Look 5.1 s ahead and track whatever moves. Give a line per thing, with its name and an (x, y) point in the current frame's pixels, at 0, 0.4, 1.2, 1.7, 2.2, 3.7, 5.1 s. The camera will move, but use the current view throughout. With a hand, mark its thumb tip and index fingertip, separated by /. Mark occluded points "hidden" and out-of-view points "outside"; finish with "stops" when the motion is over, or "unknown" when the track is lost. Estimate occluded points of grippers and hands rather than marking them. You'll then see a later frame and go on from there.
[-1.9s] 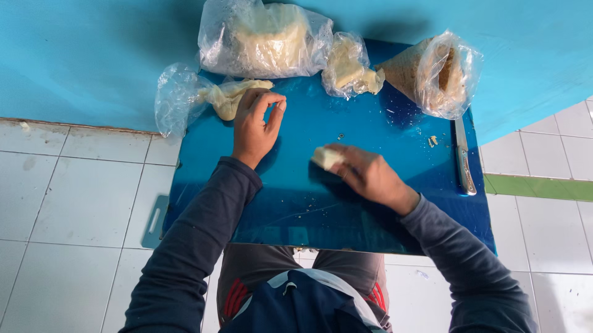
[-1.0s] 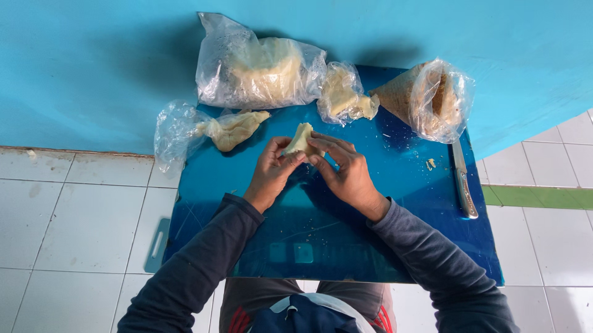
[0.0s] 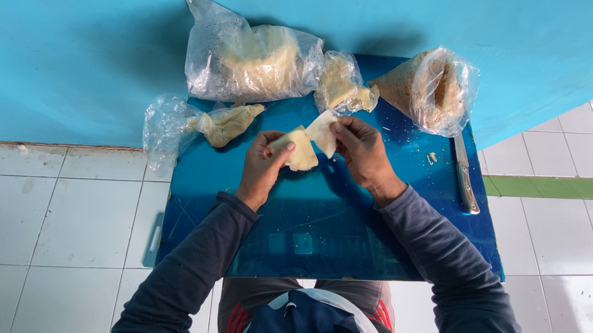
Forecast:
stack of pale triangular pastry wrappers: (298, 150) (269, 128) (272, 129) (282, 134) (295, 137) (291, 149) (276, 135)
thin triangular pastry sheet: (322, 132) (322, 111) (312, 130) stops
thin triangular pastry sheet: hidden hidden hidden hidden hidden (333, 127) (305, 137)
left hand: (293, 142)/(288, 135) (255, 121)/(251, 117) (257, 122)/(255, 118) (267, 125)/(268, 121) (296, 150)/(293, 128) (284, 140)/(284, 133) (261, 128)/(262, 120)
right hand: (332, 119)/(325, 115) (311, 111)/(312, 107) (338, 102)/(331, 93) (339, 107)/(335, 85) (304, 157)/(306, 140) (342, 106)/(334, 106) (309, 140)/(303, 127)

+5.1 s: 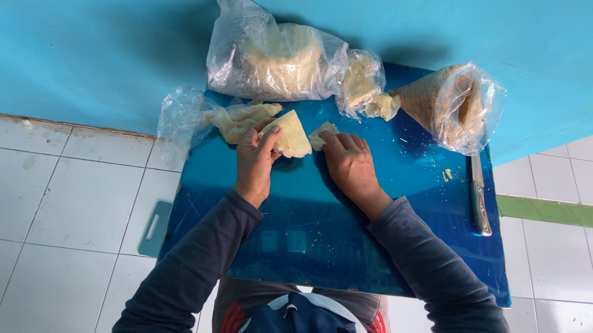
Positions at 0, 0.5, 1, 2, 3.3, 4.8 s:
stack of pale triangular pastry wrappers: (289, 135) (287, 132) (316, 146) (314, 149) (289, 137) (292, 136)
thin triangular pastry sheet: hidden hidden hidden hidden (366, 136) (329, 149)
left hand: (276, 127)/(277, 119) (273, 123)/(274, 114) (307, 147)/(310, 135) (314, 157)/(311, 139) (279, 129)/(277, 118) (279, 132)/(278, 121)
right hand: (323, 144)/(318, 130) (348, 134)/(344, 127) (316, 167)/(325, 144) (331, 160)/(326, 155) (374, 116)/(372, 111) (348, 142)/(344, 131)

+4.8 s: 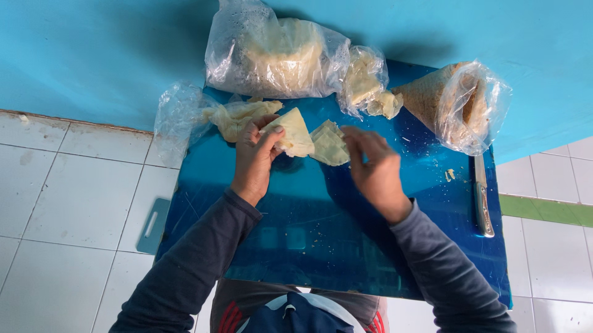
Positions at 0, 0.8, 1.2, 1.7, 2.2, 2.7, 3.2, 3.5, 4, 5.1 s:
stack of pale triangular pastry wrappers: (292, 134) (316, 148) (317, 158) (309, 151) (291, 134) (289, 132) (291, 131) (291, 131) (294, 131) (290, 125)
thin triangular pastry sheet: hidden hidden hidden (337, 144) (357, 140) (321, 149) (326, 148) (325, 147) (331, 152) (319, 151)
left hand: (279, 130)/(277, 119) (317, 163)/(316, 133) (310, 156)/(312, 136) (301, 148)/(304, 130) (280, 128)/(280, 114) (275, 129)/(276, 109) (277, 129)/(276, 110) (278, 127)/(277, 109) (281, 125)/(279, 105) (282, 118)/(278, 98)
right hand: (349, 141)/(345, 130) (331, 161)/(332, 152) (346, 144)/(343, 140) (353, 136)/(349, 127) (366, 129)/(368, 118) (324, 146)/(322, 135) (326, 164)/(323, 154) (323, 172)/(318, 159) (358, 147)/(360, 140) (316, 163)/(316, 157)

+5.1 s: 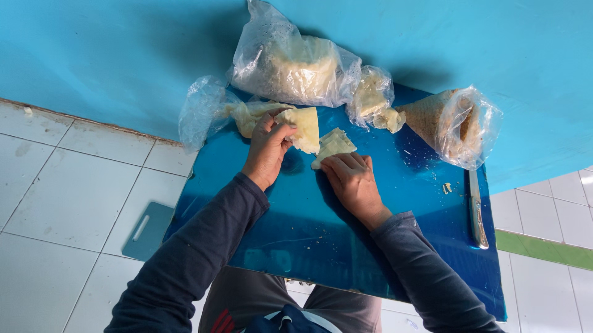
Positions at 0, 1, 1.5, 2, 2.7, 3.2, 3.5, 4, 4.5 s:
stack of pale triangular pastry wrappers: (302, 129) (299, 130) (297, 128) (301, 132) (302, 130) (302, 129) (303, 131) (326, 150) (324, 154)
left hand: (295, 121)/(293, 103) (292, 121)/(290, 104) (290, 121)/(287, 104) (295, 124)/(293, 107) (294, 124)/(293, 106) (294, 124)/(292, 107) (295, 125)/(293, 107) (324, 156)/(325, 138) (323, 167)/(322, 144)
right hand: (323, 168)/(323, 162) (343, 168)/(348, 164) (344, 170)/(349, 169) (330, 154)/(329, 145) (333, 145)/(332, 141) (338, 137)/(340, 127) (411, 130)/(417, 119) (326, 171)/(344, 149) (335, 171)/(340, 157)

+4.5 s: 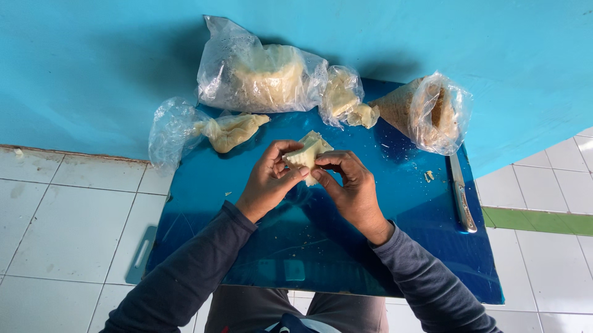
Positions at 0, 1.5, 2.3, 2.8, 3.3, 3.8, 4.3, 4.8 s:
stack of pale triangular pastry wrappers: (303, 158) (305, 169) (276, 150) (267, 141) (272, 146) (301, 157) (305, 160) (299, 166)
thin triangular pastry sheet: hidden hidden (338, 153) (303, 164) (305, 164) (309, 176) stops
left hand: (304, 171)/(301, 148) (310, 176)/(301, 155) (269, 139)/(261, 128) (256, 134)/(250, 124) (263, 138)/(258, 128) (297, 154)/(293, 140) (306, 172)/(304, 146) (309, 175)/(303, 157)
right hand: (315, 174)/(319, 160) (329, 167)/(324, 167) (347, 143)/(344, 140) (315, 179)/(309, 167) (314, 187)/(304, 170) (324, 168)/(328, 155) (320, 173)/(319, 165) (317, 181)/(320, 171)

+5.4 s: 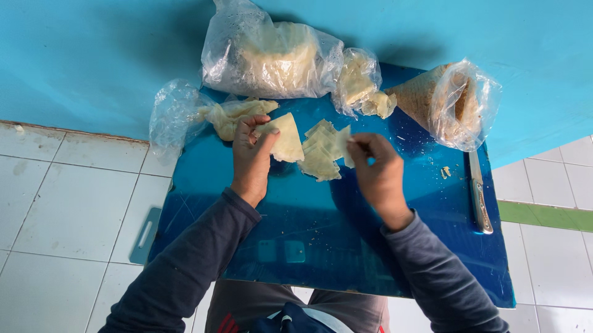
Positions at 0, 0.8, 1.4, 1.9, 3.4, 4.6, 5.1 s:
stack of pale triangular pastry wrappers: (284, 138) (288, 140) (295, 140) (317, 153) (312, 161) (310, 155) (289, 137)
thin triangular pastry sheet: (344, 146) (314, 165) (308, 173) (319, 180) stops
left hand: (274, 131)/(266, 121) (279, 132)/(273, 122) (287, 135)/(279, 123) (316, 168)/(318, 141) (321, 171)/(319, 149) (291, 148)/(290, 137) (270, 135)/(267, 122)
right hand: (352, 145)/(355, 139) (321, 190)/(312, 169) (318, 180)/(317, 171) (322, 171)/(332, 153) (333, 168)/(330, 163) (363, 141)/(360, 136) (353, 147)/(353, 143)

